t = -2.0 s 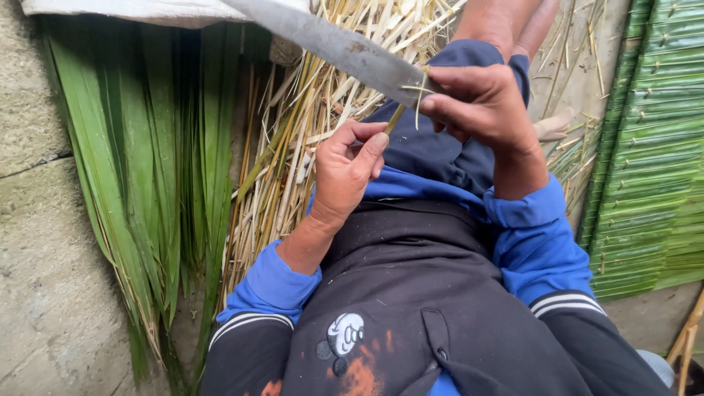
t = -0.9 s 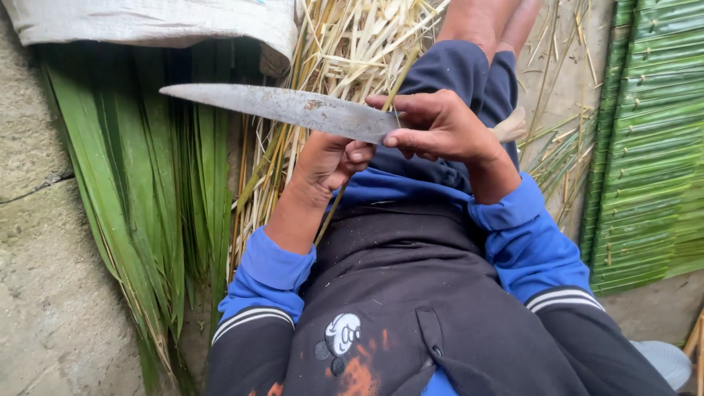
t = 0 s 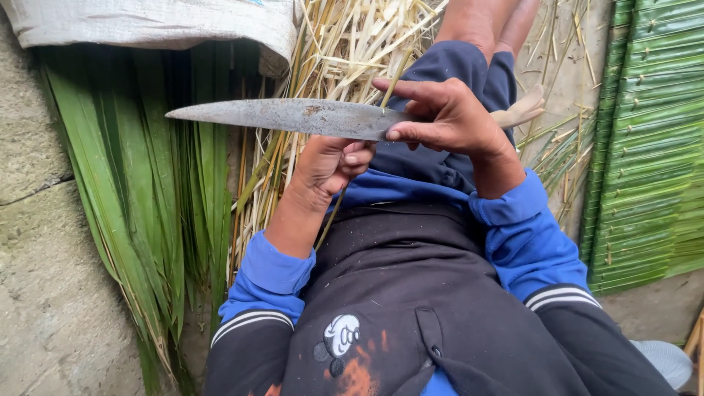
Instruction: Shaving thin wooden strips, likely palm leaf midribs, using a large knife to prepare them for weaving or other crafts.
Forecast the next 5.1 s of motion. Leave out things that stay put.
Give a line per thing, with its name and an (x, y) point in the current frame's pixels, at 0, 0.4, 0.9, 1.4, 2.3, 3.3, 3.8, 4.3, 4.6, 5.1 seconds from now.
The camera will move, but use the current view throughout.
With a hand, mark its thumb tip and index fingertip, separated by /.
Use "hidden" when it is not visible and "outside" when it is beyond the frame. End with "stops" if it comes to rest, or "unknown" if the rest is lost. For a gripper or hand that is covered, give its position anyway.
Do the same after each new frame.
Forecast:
large knife with wooden handle: (352, 120) (361, 110) (380, 82) (363, 101) (372, 72) (359, 95) (387, 73) (364, 109) (416, 61) (376, 119)
thin green wooden strip: (354, 167) (355, 162) (372, 117) (376, 128) (374, 120) (369, 124) (384, 110) (373, 133) (388, 123) (360, 131)
left hand: (362, 129)/(365, 118) (364, 128)/(368, 135) (376, 116)/(376, 106) (379, 120)/(384, 120) (369, 137)/(370, 129) (375, 114)/(373, 114) (381, 114)/(387, 105) (380, 121)/(379, 126) (379, 136)/(384, 124) (373, 120)/(373, 112)
right hand: (393, 138)/(377, 83) (393, 127)/(381, 71) (418, 116)/(408, 67) (399, 125)/(390, 89) (408, 97)/(397, 66) (388, 118)/(388, 101) (410, 112)/(411, 67) (384, 142)/(377, 97) (419, 89)/(413, 66) (392, 136)/(384, 101)

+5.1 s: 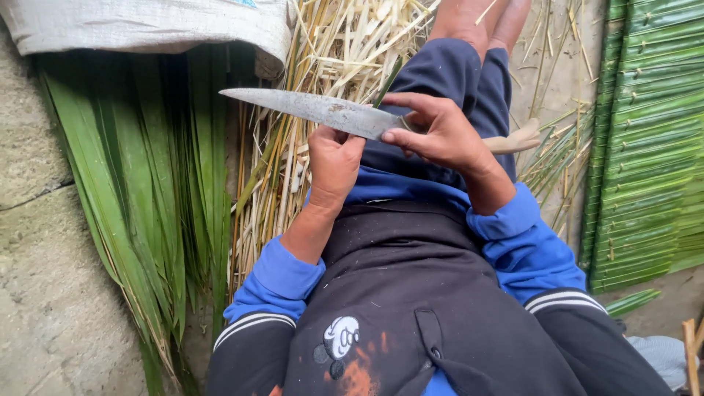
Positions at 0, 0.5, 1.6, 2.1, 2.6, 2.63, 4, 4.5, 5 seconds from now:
large knife with wooden handle: (372, 122) (363, 129) (369, 110) (369, 100) (359, 96) (359, 96) (387, 113) stops
thin green wooden strip: (356, 134) (373, 148) (367, 130) (369, 127) (363, 128) (362, 128) (342, 85) stops
left hand: (369, 123)/(369, 114) (384, 138)/(384, 134) (368, 131)/(373, 136) (367, 136)/(375, 128) (356, 140)/(364, 132) (355, 140)/(363, 132) (346, 88)/(343, 103) (348, 86)/(345, 103) (350, 83)/(343, 104)
right hand: (388, 138)/(380, 103) (381, 145)/(373, 112) (385, 128)/(377, 97) (382, 114)/(380, 118) (371, 107)/(372, 104) (370, 107)/(373, 105) (453, 98)/(457, 71) (461, 27)/(457, 3) (393, 122)/(420, 81)

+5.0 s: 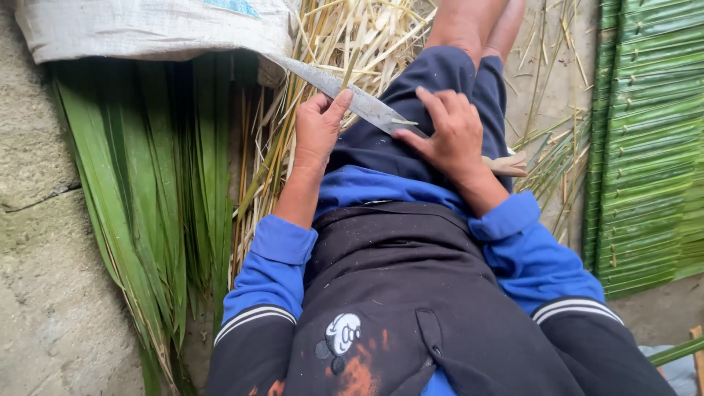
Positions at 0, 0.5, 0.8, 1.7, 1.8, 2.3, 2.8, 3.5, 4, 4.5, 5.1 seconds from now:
large knife with wooden handle: (387, 119) (390, 121) (395, 130) (410, 109) (385, 136) (382, 153) (384, 125) (369, 145) (376, 113) (367, 143) (408, 91)
thin green wooden strip: (343, 90) (340, 89) (344, 91) (385, 133) (383, 152) (392, 169) (394, 157) (374, 161) (384, 151) (374, 160) (373, 139)
left hand: (352, 92)/(346, 112) (347, 94)/(341, 113) (350, 96)/(347, 110) (384, 142)/(381, 130) (390, 151)/(391, 144) (403, 162)/(399, 170) (398, 168)/(393, 145) (380, 160)/(379, 152) (387, 163)/(382, 149) (375, 164)/(372, 153) (370, 150)/(374, 138)
right hand: (394, 128)/(419, 88) (413, 125)/(425, 113) (409, 154)/(432, 136) (432, 155)/(432, 133) (421, 153)/(406, 127) (416, 172)/(399, 135) (432, 151)/(426, 120) (398, 163)/(385, 123) (414, 137)/(404, 109) (391, 158)/(378, 129) (427, 131)/(433, 103)

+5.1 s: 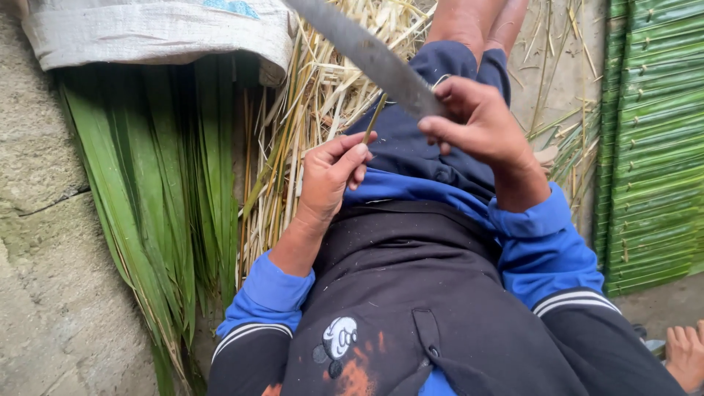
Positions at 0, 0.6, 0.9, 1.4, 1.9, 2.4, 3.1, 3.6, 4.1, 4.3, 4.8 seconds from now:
large knife with wooden handle: (401, 84) (372, 121) (447, 23) (362, 126) (367, 98) (468, 41) (416, 95) (378, 131) (381, 126) (380, 125) (381, 106)
thin green wooden strip: (367, 135) (375, 140) (377, 146) (369, 146) (373, 138) (363, 138) (358, 158) (370, 157) (377, 158) (378, 159) (389, 148)
left hand: (364, 146)/(369, 134) (378, 139)/(381, 137) (373, 158)/(377, 146) (375, 138)/(378, 150) (370, 151)/(375, 138) (358, 150)/(363, 130) (371, 119)/(381, 111) (385, 129)/(388, 118) (399, 134)/(394, 134) (397, 133)/(392, 138) (400, 150)/(400, 147)
right hand: (422, 125)/(427, 95) (387, 144)/(381, 122) (452, 46)/(460, 23) (380, 149)/(373, 131) (397, 121)/(384, 109) (473, 74)/(468, 53) (434, 122)/(420, 102) (392, 166)/(397, 109) (397, 167)/(400, 111) (393, 162)/(396, 113) (393, 132)/(399, 105)

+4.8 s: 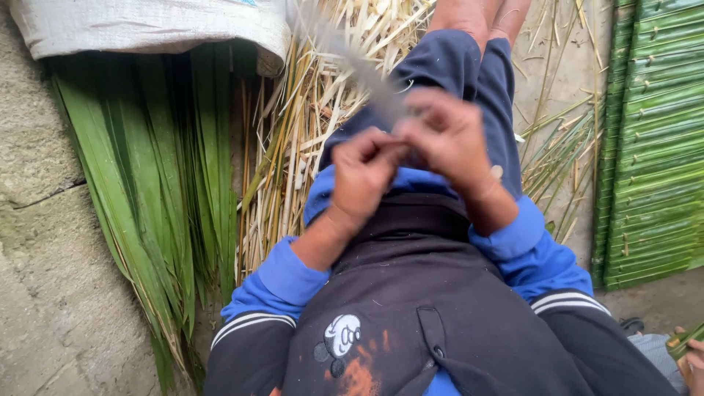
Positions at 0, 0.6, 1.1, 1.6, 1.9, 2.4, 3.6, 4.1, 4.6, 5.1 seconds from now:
large knife with wooden handle: (385, 101) (382, 147) (387, 173) (404, 173) (515, 47) (390, 126) (370, 126) (360, 122) (431, 70) (377, 121)
thin green wooden strip: (393, 145) (380, 161) (399, 153) (401, 157) (374, 154) (372, 139) (367, 144) (360, 147) (375, 132) (371, 137)
left hand: (404, 147)/(404, 145) (392, 142)/(394, 143) (401, 155)/(407, 153) (402, 163)/(405, 161) (366, 159)/(373, 154) (375, 127)/(380, 127) (371, 134)/(375, 138) (364, 136)/(370, 140) (372, 134)/(357, 98) (368, 142)/(373, 130)
right hand: (397, 129)/(403, 101) (397, 179)/(403, 107) (402, 197)/(385, 126) (418, 195)/(395, 131) (519, 77)/(536, 19) (404, 163)/(416, 103) (375, 156)/(384, 107) (365, 151)/(376, 106) (433, 99)/(439, 49) (395, 145)/(382, 104)

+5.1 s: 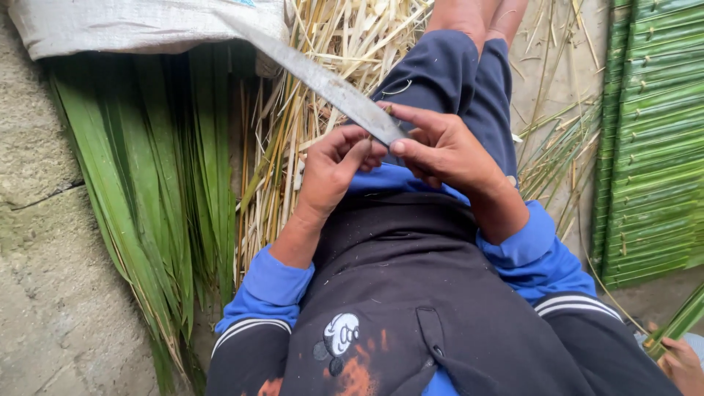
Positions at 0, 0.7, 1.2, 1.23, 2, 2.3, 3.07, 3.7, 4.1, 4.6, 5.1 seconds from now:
large knife with wooden handle: (376, 121) (381, 121) (419, 93) (405, 104) (388, 118) (397, 106) (386, 117) (382, 118) (381, 115) (386, 111) (399, 74)
thin green wooden strip: (371, 137) (382, 140) (388, 123) (388, 128) (387, 142) (396, 136) (380, 134) (382, 137) (382, 136) (385, 131) (387, 126)
left hand: (367, 143)/(373, 131) (391, 137)/(394, 152) (391, 141)/(386, 124) (389, 139)/(387, 127) (395, 138)/(400, 137) (400, 138)/(398, 131) (386, 134)/(388, 138) (388, 138)/(391, 143) (385, 138)/(388, 136) (393, 132)/(391, 132) (385, 143)/(386, 137)
right hand: (395, 145)/(381, 104) (388, 145)/(387, 108) (423, 125)/(426, 73) (414, 134)/(417, 83) (397, 148)/(396, 100) (404, 134)/(404, 111) (395, 136)/(387, 103) (391, 135)/(384, 112) (390, 130)/(391, 121) (395, 134)/(395, 98) (412, 96)/(413, 91)

